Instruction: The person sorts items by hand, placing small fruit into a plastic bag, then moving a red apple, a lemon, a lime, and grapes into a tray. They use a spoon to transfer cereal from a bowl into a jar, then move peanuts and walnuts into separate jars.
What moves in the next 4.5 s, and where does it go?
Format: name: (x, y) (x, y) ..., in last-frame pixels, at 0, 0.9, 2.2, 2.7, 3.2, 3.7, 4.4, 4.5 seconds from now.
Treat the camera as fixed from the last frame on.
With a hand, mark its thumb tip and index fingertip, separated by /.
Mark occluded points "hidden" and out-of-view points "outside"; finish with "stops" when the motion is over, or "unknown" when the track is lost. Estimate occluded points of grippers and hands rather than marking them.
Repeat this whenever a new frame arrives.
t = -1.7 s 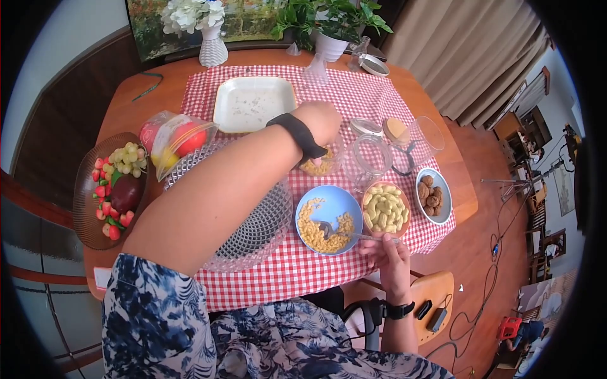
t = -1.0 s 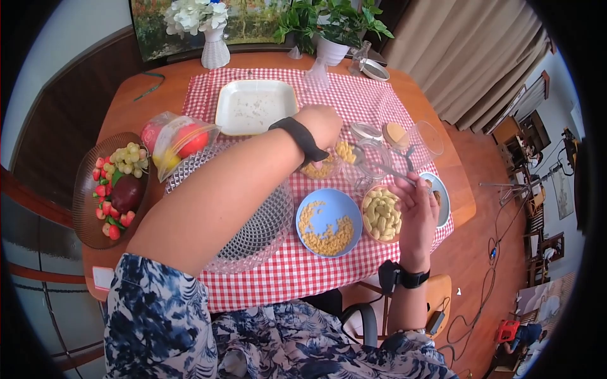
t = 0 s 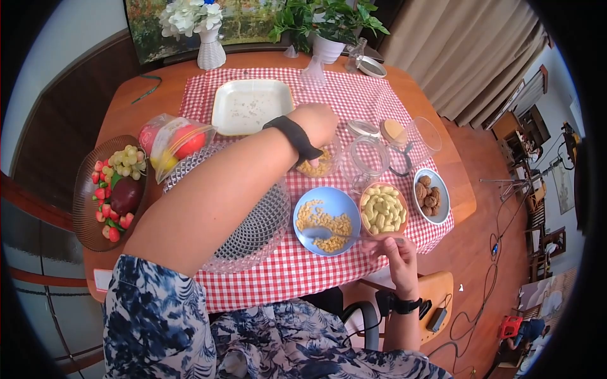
metal spoon: (343, 236) (351, 226) (341, 219) (355, 225) (350, 228) (361, 160) (351, 214) (345, 217)
right hand: (388, 239)/(375, 238) (404, 226)/(388, 225) (385, 232)/(371, 226) (396, 233)/(381, 229) (400, 229)/(385, 228) (401, 175)/(386, 168) (391, 227)/(378, 220) (389, 230)/(374, 224)

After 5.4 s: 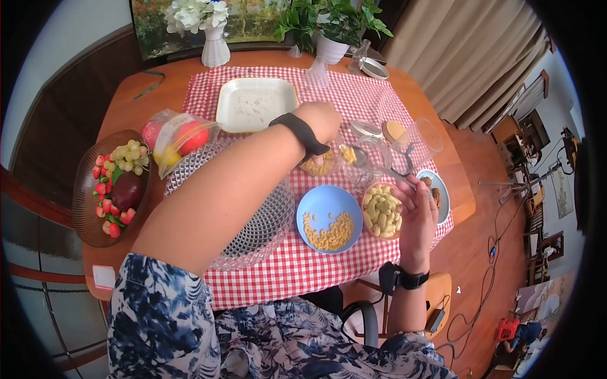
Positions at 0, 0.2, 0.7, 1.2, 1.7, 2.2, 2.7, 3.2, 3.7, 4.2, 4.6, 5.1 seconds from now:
metal spoon: (376, 166) (365, 161) (360, 238) (369, 223) (359, 232) (360, 212) (365, 156) (353, 230) (348, 233) (359, 212) (365, 158) (350, 225)
right hand: (424, 186)/(409, 178) (406, 179)/(392, 172) (408, 237)/(395, 237) (414, 229)/(400, 227) (403, 235)/(389, 234) (411, 216)/(396, 215) (407, 177)/(392, 167) (398, 239)/(384, 235) (392, 240)/(378, 237) (409, 217)/(394, 214) (407, 178)/(394, 170) (394, 233)/(380, 229)

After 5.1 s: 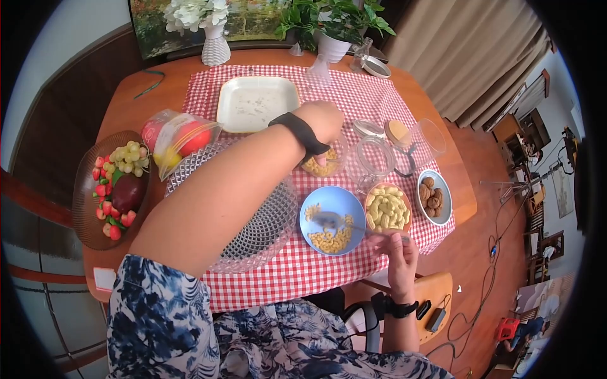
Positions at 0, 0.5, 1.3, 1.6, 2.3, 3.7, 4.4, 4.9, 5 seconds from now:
metal spoon: (353, 226) (345, 234) (376, 161) (372, 197) (367, 214) (368, 156) (348, 235) (347, 246) (348, 243)
right hand: (397, 235)/(383, 230) (389, 238)/(374, 236) (424, 181)/(408, 173) (423, 212)/(407, 205) (408, 230)/(396, 225) (414, 174)/(397, 167) (393, 246)/(378, 240) (395, 246)/(379, 245) (396, 245)/(382, 243)

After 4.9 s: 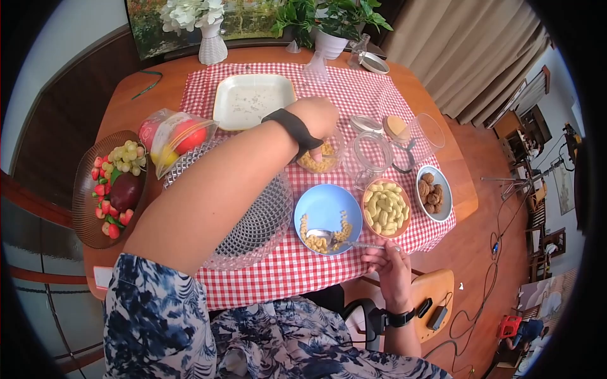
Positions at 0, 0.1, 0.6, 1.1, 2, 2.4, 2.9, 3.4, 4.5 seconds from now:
metal spoon: (345, 243) (346, 240) (373, 158) (373, 206) (349, 236) (351, 226) (362, 150) (341, 219) (372, 157)
right hand: (393, 243)/(378, 242) (395, 241)/(380, 240) (422, 180)/(407, 170) (412, 216)/(400, 212) (393, 232)/(377, 234) (398, 227)/(382, 226) (409, 168)/(391, 161) (386, 234)/(371, 228) (422, 176)/(406, 169)

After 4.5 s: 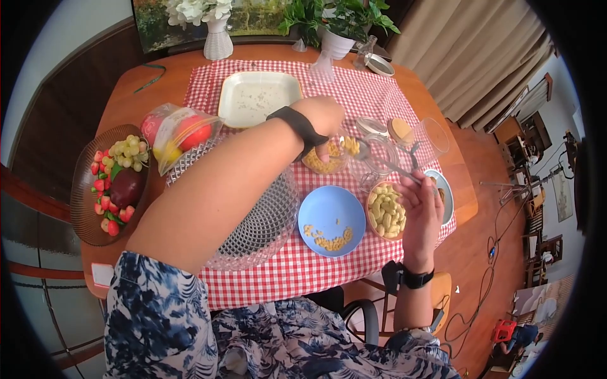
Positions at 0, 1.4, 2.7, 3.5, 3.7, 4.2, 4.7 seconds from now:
metal spoon: (379, 160) (376, 226) (351, 240) (347, 244) (348, 244) (378, 171) (377, 217)
right hand: (428, 181)/(412, 173) (420, 229)/(407, 229) (398, 241)/(383, 240) (394, 246)/(378, 245) (395, 244)/(380, 243) (426, 194)/(410, 188) (418, 222)/(406, 221)

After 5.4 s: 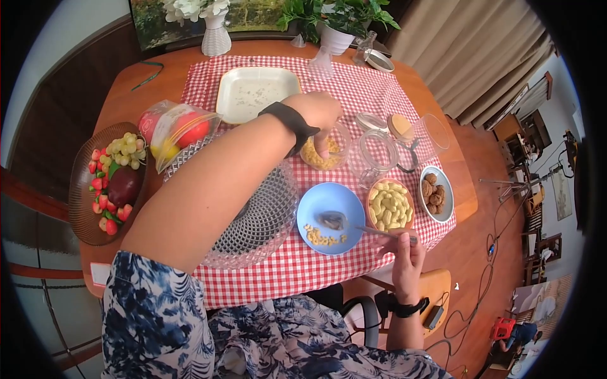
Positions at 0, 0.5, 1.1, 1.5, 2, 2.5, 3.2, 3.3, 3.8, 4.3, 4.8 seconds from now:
metal spoon: (358, 227) (349, 242) (355, 235) (381, 155) (350, 218) (348, 245) (348, 244) (348, 245) (348, 245) (347, 245) (355, 230)
right hand: (406, 235)/(390, 230) (398, 244)/(382, 244) (405, 236)/(389, 235) (432, 178)/(413, 171) (396, 231)/(380, 227) (395, 245)/(378, 244) (398, 240)/(381, 242) (397, 240)/(382, 241) (396, 240)/(381, 240) (396, 241)/(381, 242) (408, 229)/(391, 230)

